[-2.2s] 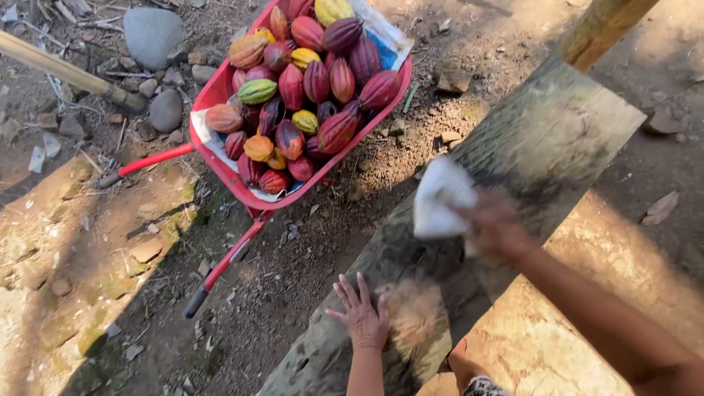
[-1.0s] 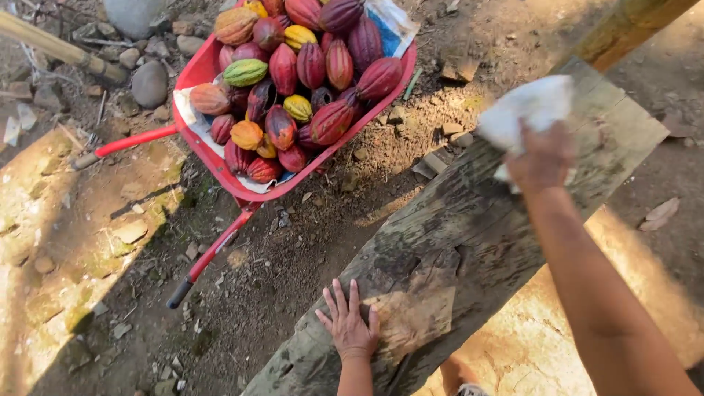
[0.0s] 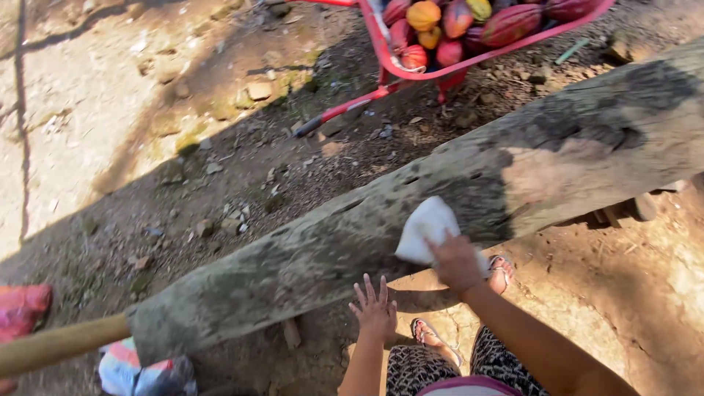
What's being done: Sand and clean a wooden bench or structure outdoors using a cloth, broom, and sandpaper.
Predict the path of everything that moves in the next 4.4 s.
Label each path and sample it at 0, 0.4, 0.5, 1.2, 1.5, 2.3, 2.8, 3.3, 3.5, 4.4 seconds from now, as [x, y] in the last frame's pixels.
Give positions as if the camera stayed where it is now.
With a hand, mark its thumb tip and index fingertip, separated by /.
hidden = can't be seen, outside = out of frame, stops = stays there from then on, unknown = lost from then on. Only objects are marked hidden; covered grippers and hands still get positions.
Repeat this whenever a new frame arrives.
white cloth: [431, 233] [361, 260] [394, 212] [313, 249] [317, 336] [238, 302] [131, 352] outside [142, 385] outside
left hand: [395, 298]/[383, 274] [336, 339]/[304, 322] [320, 366]/[287, 355] outside outside outside outside outside outside outside
right hand: [439, 264]/[426, 237] [392, 282]/[362, 259] [405, 242]/[392, 217] [321, 270]/[311, 251] [338, 356]/[320, 337] [239, 324]/[240, 299] [152, 354]/[131, 352] outside [166, 379]/[146, 387] outside

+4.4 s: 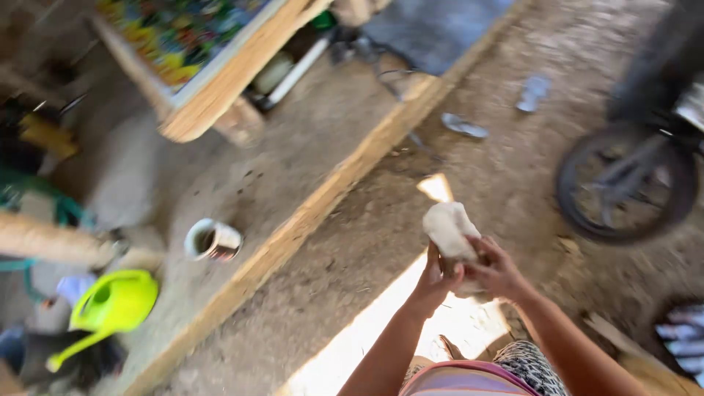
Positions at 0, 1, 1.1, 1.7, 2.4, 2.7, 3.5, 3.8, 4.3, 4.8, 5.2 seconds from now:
white cloth: [453, 234] [226, 216] [203, 230] [142, 253] outside outside outside outside outside outside outside
left hand: [458, 264]/[433, 233] [262, 252]/[271, 250] [236, 290]/[250, 276] [122, 293]/[139, 284] outside outside outside outside outside outside outside
right hand: [465, 265]/[462, 237] [235, 215]/[229, 191] [221, 227]/[216, 214] [155, 250]/[161, 243] outside outside outside outside outside outside outside

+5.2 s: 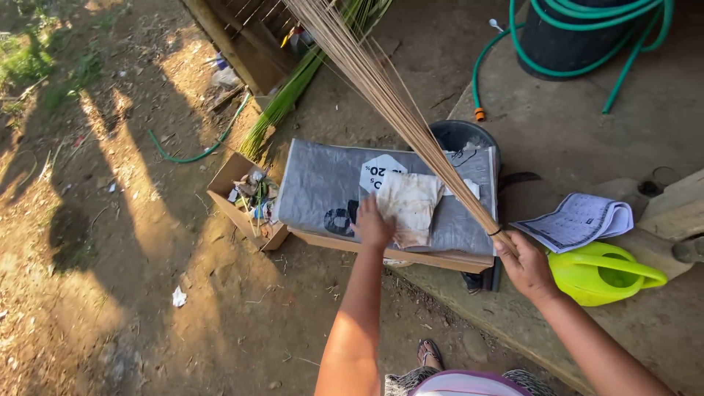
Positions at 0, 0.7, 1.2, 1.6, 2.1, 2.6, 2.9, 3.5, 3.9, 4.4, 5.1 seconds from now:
white cloth: [408, 206] [354, 225] [354, 225] hidden hidden hidden hidden hidden hidden hidden hidden
stick hand broom: [416, 132] [298, 229] outside outside outside outside outside outside outside outside outside
left hand: [394, 217]/[374, 193] [344, 262]/[342, 238] outside outside outside outside outside outside outside outside outside
right hand: [495, 241]/[497, 233] [436, 298]/[437, 291] outside outside outside outside outside outside outside outside outside

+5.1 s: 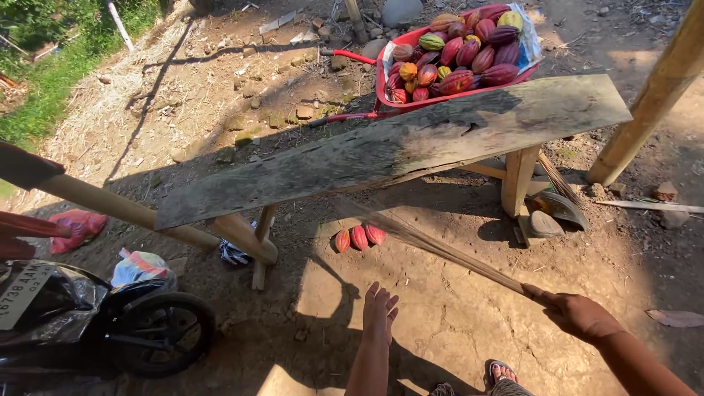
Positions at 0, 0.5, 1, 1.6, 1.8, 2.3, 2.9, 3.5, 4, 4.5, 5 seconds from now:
stick hand broom: [462, 259] [489, 250] [497, 268] [424, 289] [394, 299] [416, 296] [459, 301] [440, 284] [425, 280] [417, 290] [399, 287]
left hand: [386, 293]/[378, 282] [397, 293]/[388, 283] [395, 339]/[386, 325] outside/[334, 383] outside/[323, 380] [341, 384]/[339, 367] [341, 389]/[338, 373] outside/[332, 385] outside/[332, 380] outside/[331, 378] [334, 391]/[330, 374]
right hand: [543, 310]/[525, 282] [571, 319]/[558, 293] [558, 355]/[551, 321] [446, 351]/[450, 321] [434, 377]/[435, 342] [441, 378]/[441, 343] [469, 378]/[474, 345] [443, 343]/[453, 317] [434, 337]/[436, 313] [432, 341]/[435, 314] [424, 341]/[424, 316]

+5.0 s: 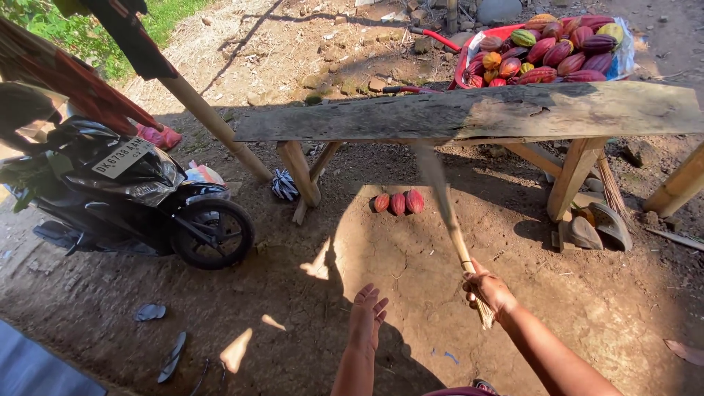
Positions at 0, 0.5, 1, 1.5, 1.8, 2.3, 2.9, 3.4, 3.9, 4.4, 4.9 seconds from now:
stick hand broom: [452, 225] [451, 231] [450, 243] [448, 244] [473, 229] [466, 231] [470, 270] [562, 189] [560, 191] [562, 237] [582, 228]
left hand: [374, 293]/[372, 283] [376, 293]/[373, 284] [376, 291]/[373, 283] [373, 294]/[371, 285] [375, 299]/[373, 288] [381, 301]/[378, 292] [387, 295]/[384, 285] [400, 289]/[393, 286] [410, 286]/[402, 283] [425, 279]/[418, 275] [428, 283]/[421, 278]
right hand: [465, 273]/[468, 257] [464, 275]/[466, 258] [462, 290]/[468, 270] [458, 289]/[464, 270] [470, 270]/[474, 252] [475, 274]/[479, 255] [494, 314]/[491, 293] [540, 214]/[541, 213] [549, 222]/[554, 214] [555, 254]/[555, 248] [575, 255]/[581, 247]

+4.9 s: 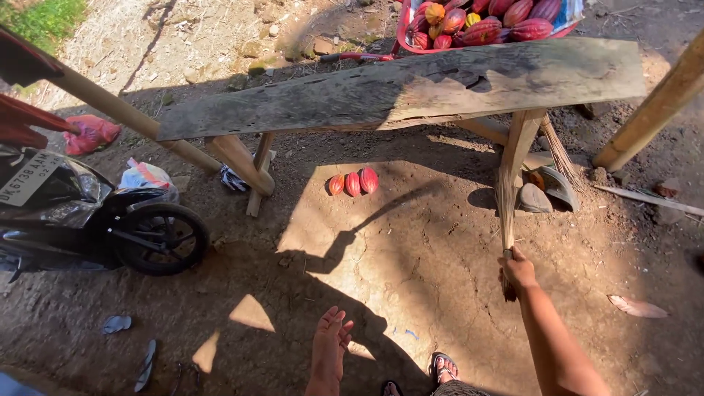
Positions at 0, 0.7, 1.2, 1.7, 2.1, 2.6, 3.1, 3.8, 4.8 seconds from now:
stick hand broom: [506, 225] [512, 197] [508, 228] [410, 243] [382, 241] [390, 202] [293, 218] [281, 182] [251, 209]
left hand: [338, 316]/[336, 307] [350, 320]/[349, 309] [348, 319]/[347, 308] [353, 316]/[348, 305] [350, 316]/[346, 306] [312, 316]/[312, 307] [226, 340]/[228, 331] [186, 350]/[190, 344] [184, 296]/[187, 294]
right hand: [498, 257]/[506, 246] [483, 246]/[488, 232] [468, 275]/[473, 266] [414, 292]/[412, 280] [410, 284]/[404, 264] [386, 241]/[389, 238] [288, 248]/[291, 244] [300, 217]/[299, 199] [265, 220]/[267, 217]

